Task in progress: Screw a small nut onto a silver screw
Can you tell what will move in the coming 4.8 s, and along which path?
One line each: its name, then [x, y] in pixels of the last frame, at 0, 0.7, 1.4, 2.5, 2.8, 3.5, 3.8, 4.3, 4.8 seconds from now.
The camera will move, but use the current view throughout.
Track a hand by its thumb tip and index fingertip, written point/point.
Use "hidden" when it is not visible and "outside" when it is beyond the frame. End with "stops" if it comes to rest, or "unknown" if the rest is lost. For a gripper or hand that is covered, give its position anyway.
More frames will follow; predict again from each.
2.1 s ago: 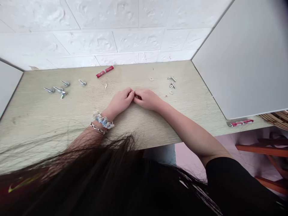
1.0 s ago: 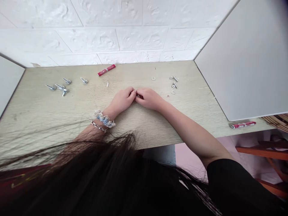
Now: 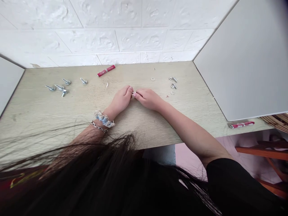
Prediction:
right hand: [133, 94]/[137, 100] [135, 92]/[136, 97] [134, 94]/[135, 95] [134, 95]/[132, 89] [135, 89]/[136, 93] [135, 90]/[139, 99] [134, 90]/[137, 98] [134, 91]/[136, 97] [135, 95]/[133, 93]

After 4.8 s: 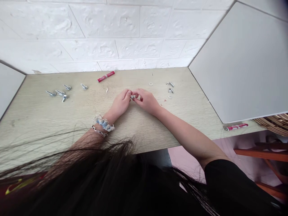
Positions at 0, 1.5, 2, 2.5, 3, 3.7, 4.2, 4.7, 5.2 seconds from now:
left hand: [131, 91]/[133, 97] [136, 98]/[136, 97] [135, 97]/[136, 95] [134, 97]/[136, 95] [135, 97]/[138, 93] [135, 97]/[138, 93] [136, 98]/[138, 97] [135, 98]/[137, 96] [134, 98]/[137, 95]
right hand: [134, 99]/[132, 97] [134, 91]/[138, 98] [134, 92]/[138, 93] [134, 91]/[138, 98] [135, 93]/[139, 99] [135, 93]/[136, 98] [136, 92]/[140, 100] [135, 93]/[140, 100] [134, 97]/[135, 95]

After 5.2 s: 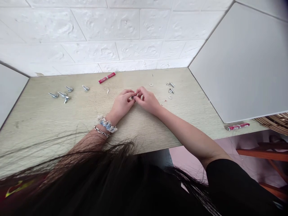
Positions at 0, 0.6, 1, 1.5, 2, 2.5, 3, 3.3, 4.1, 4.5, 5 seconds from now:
right hand: [134, 98]/[136, 96] [135, 93]/[140, 100] [137, 99]/[138, 98] [136, 95]/[139, 100] [136, 96]/[136, 100] [136, 95]/[137, 98] [137, 97]/[136, 96] [135, 94]/[138, 101] [137, 97]/[136, 98] [135, 94]/[139, 100] [137, 97]/[137, 96]

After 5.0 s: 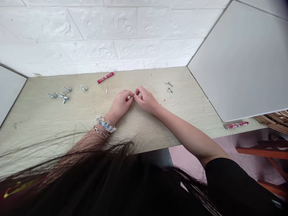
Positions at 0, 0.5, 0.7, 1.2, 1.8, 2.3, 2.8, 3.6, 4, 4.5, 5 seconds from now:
right hand: [136, 97]/[136, 96] [135, 99]/[137, 102] [134, 99]/[136, 102] [136, 98]/[131, 93] [138, 99]/[130, 97] [138, 96]/[131, 93] [136, 95]/[131, 89] [135, 95]/[140, 100] [133, 94]/[137, 102] [134, 97]/[135, 100] [133, 96]/[133, 102]

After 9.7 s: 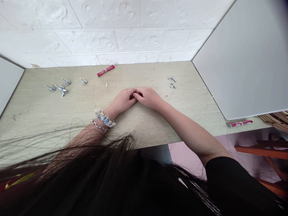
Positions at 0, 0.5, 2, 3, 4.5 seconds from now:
right hand: [134, 94]/[135, 98] [134, 94]/[134, 97] [134, 94]/[135, 98] [134, 95]/[134, 97] [135, 94]/[134, 91]

